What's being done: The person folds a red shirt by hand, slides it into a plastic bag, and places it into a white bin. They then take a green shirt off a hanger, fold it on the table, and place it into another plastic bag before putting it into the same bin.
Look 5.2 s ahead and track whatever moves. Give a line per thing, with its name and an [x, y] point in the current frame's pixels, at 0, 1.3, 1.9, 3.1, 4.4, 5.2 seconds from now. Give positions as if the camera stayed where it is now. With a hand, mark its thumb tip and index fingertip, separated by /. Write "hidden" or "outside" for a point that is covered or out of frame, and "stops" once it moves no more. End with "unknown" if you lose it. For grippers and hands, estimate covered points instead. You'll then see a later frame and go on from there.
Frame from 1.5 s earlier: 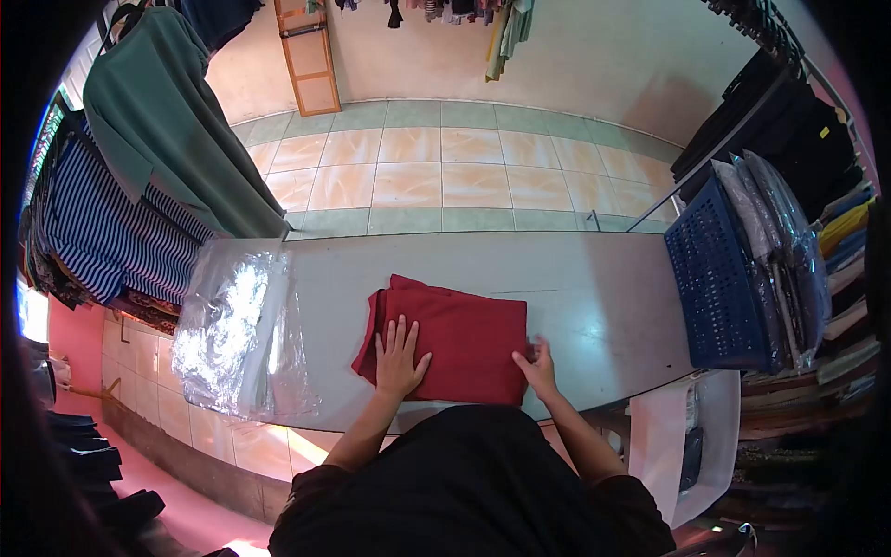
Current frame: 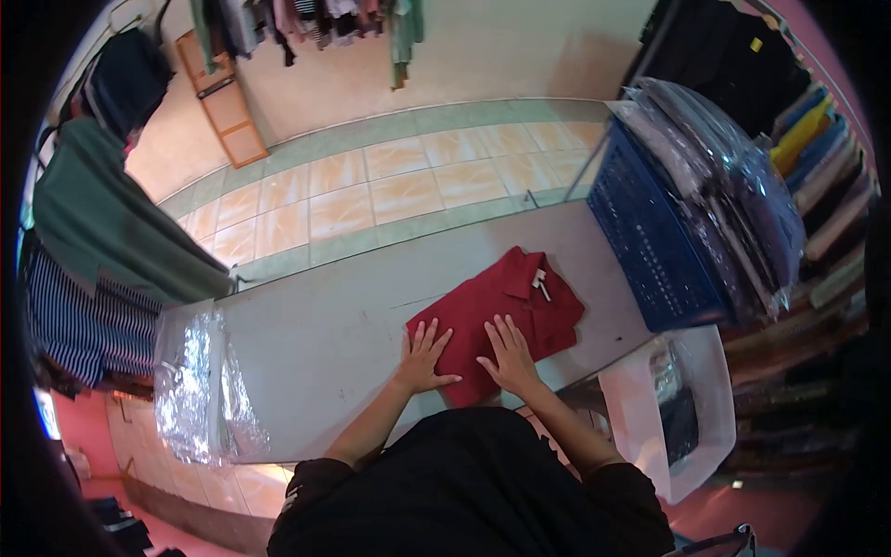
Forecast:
red polo shirt: [493, 323] [554, 299] stops
clear plastic bag: [206, 383] [206, 383] [194, 388] [402, 363] [406, 366] [377, 335]
left hand: [461, 379]/[448, 329] [205, 416]/[188, 403] [216, 392]/[212, 389] [367, 352]/[354, 325] [321, 322]/[315, 317] [300, 398]/[308, 392]
right hand: [479, 363]/[492, 325] [472, 377]/[481, 355] [471, 372]/[483, 351] [411, 365]/[414, 335] [456, 293]/[455, 293] [469, 389]/[462, 380]

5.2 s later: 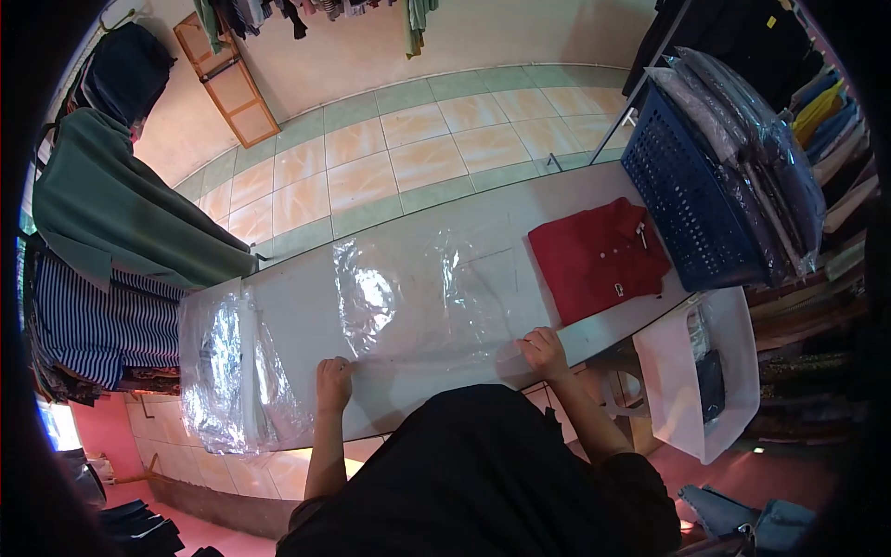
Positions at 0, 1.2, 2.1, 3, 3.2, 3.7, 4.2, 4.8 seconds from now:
red polo shirt: [599, 259] [599, 259] [595, 261] [592, 289] [585, 295] [566, 303] [564, 298] [535, 312]
clear plastic bag: [425, 299] [432, 311] [422, 308] [434, 288] [437, 285] [423, 297] [422, 305] [426, 298]
left hand: [347, 372]/[355, 365] [397, 360]/[371, 331] [480, 352]/[470, 310] [482, 338]/[481, 313] [487, 329]/[483, 307] [486, 358]/[486, 332] [492, 372]/[487, 353] [489, 362]/[485, 339]
right hand: [527, 349]/[521, 340] [496, 333]/[507, 303] [566, 244]/[565, 205] [558, 282]/[552, 272] [552, 293]/[546, 284] [531, 298]/[535, 265] [548, 350]/[533, 337] [505, 346]/[499, 328]

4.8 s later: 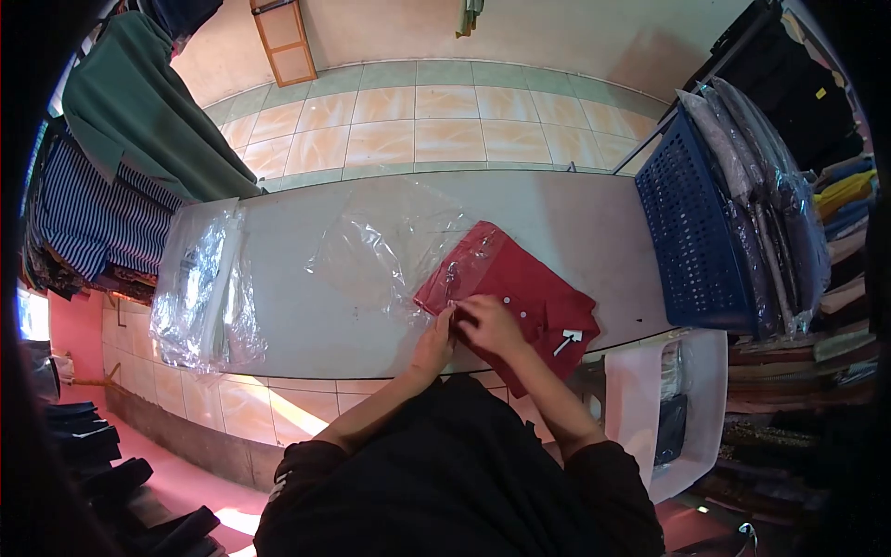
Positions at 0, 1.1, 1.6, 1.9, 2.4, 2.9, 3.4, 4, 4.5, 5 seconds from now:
red polo shirt: [510, 299] [455, 298] [465, 325] [462, 287] [468, 292] [471, 249] [468, 233] [473, 267] [501, 282] [497, 273]
clear plastic bag: [404, 253] [444, 230] [464, 284] [458, 249] [467, 257] [470, 252] [468, 239] [472, 271] [502, 276] [494, 272]
left hand: [449, 334]/[451, 308] [390, 277]/[385, 281] [407, 362]/[401, 366] [419, 303]/[416, 309] [420, 317]/[418, 322] [402, 320]/[401, 325] [402, 297]/[394, 302] [414, 310]/[426, 304] [432, 181]/[438, 188] [495, 269]/[494, 235]
right hand: [469, 321]/[467, 301] [513, 251]/[519, 253] [520, 365]/[523, 366] [517, 288]/[520, 291] [520, 322]/[511, 320] [531, 330]/[527, 334] [532, 310]/[532, 319] [535, 328]/[534, 310] [605, 213]/[596, 222] [501, 271]/[517, 238]

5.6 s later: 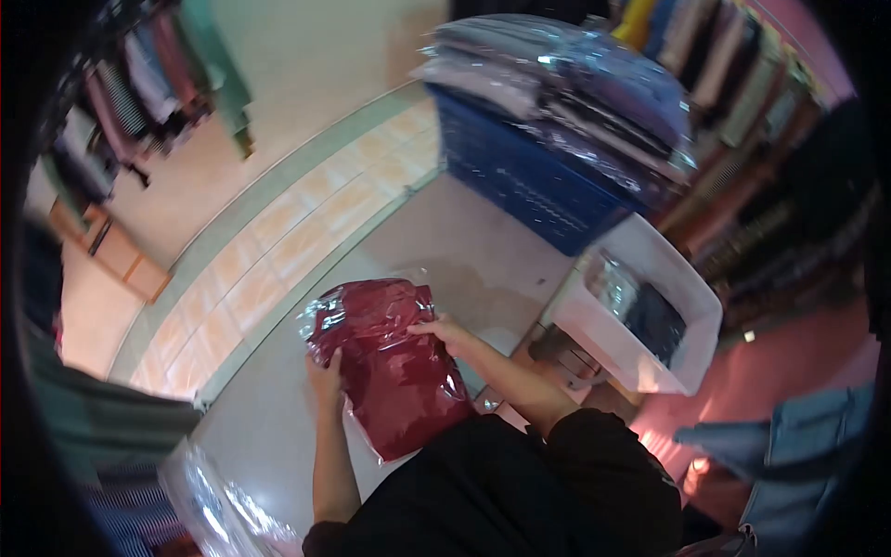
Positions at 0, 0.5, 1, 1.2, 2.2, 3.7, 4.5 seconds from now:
red polo shirt: [390, 362] [492, 361] [718, 281] [697, 267] [618, 277] [622, 285] [622, 285]
clear plastic bag: [387, 358] [489, 356] [719, 280] [697, 265] [620, 277] [622, 285] [622, 285]
left hand: [336, 349]/[322, 343] [424, 350]/[412, 331] [479, 330]/[476, 324] [490, 326]/[486, 322] [483, 328]/[480, 326] [355, 487]/[333, 472] [337, 511]/[310, 499]
right hand: [409, 329]/[411, 321] [537, 372]/[549, 345] [741, 301]/[751, 298] [715, 279]/[723, 278] [609, 258]/[625, 247] [437, 411]/[428, 386] [462, 485]/[472, 463]

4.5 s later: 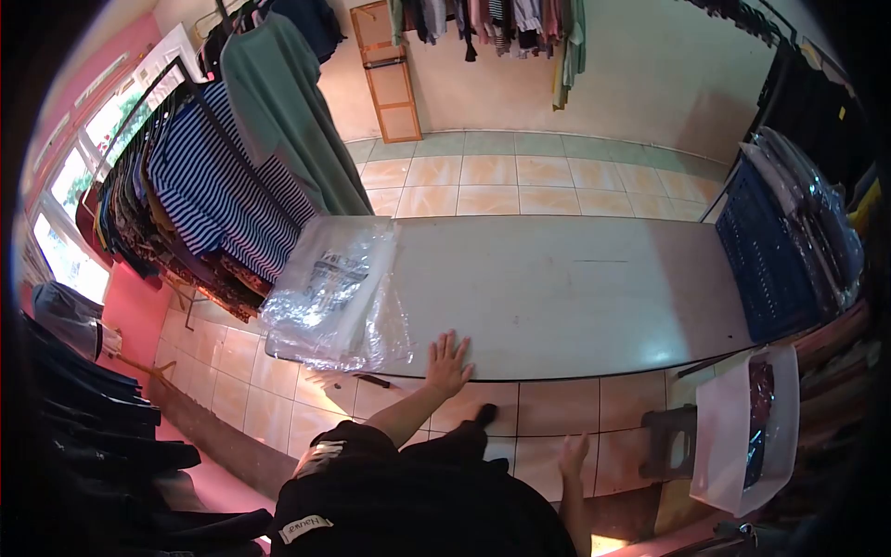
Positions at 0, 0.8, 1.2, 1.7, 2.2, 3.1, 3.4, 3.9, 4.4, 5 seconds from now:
green T-shirt with white lettering: [290, 118] [290, 118] [290, 118] [300, 96] [335, 78] [601, 241] [624, 384] [603, 463] [623, 413] [623, 331]
black clothes hanger: [246, 14] [246, 14] [246, 14] [261, 1] outside [710, 159] [728, 441] [641, 454] [673, 344] [722, 232]
left hand: [472, 366]/[465, 337] [327, 336]/[313, 311] [321, 335]/[308, 312] unknown
right hand: [564, 439]/[586, 429] [291, 186]/[293, 175] [211, 77]/[218, 59] [251, 24]/[263, 23] outside [735, 424]/[727, 407] [720, 548]/[720, 530] [687, 519]/[688, 520] [734, 414]/[733, 409] [769, 286]/[769, 284]

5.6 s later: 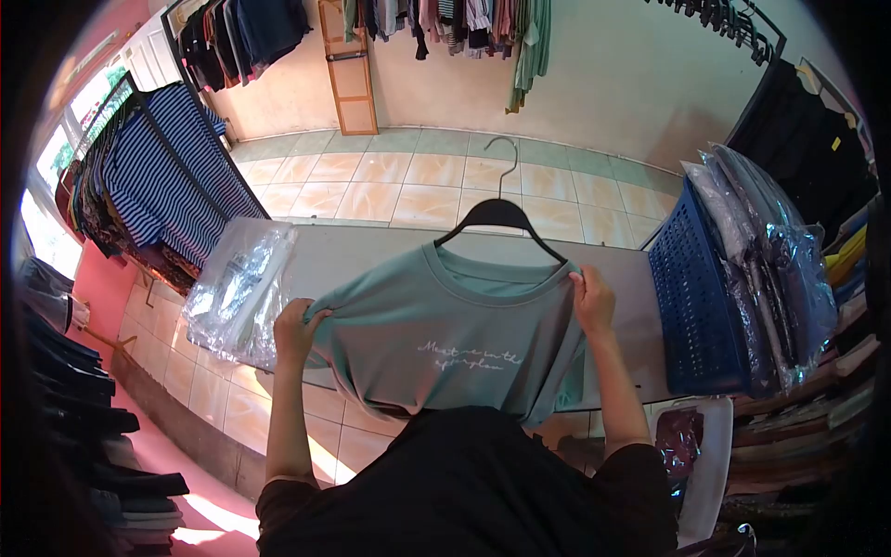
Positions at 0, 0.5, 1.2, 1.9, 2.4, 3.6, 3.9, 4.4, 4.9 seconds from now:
green T-shirt with white lettering: [452, 341] [448, 324] [455, 325] [459, 323] [459, 331] [430, 321] [443, 330] [439, 346] [451, 330]
black clothes hanger: [497, 213] [472, 226] [459, 255] [433, 256] [449, 259] outside outside hidden hidden
left hand: [328, 313]/[313, 307] [367, 272]/[360, 259] [433, 254]/[434, 255] [416, 251]/[414, 257] [409, 259]/[410, 265] [372, 292]/[369, 297] [373, 292]/[371, 297] [359, 325]/[348, 311] [274, 258]/[261, 256]
right hand: [575, 273]/[582, 270] [532, 268]/[540, 265] [516, 289]/[516, 283] [515, 318]/[524, 311] [536, 283]/[533, 282] outside outside [513, 317]/[526, 296] [626, 300]/[631, 297]

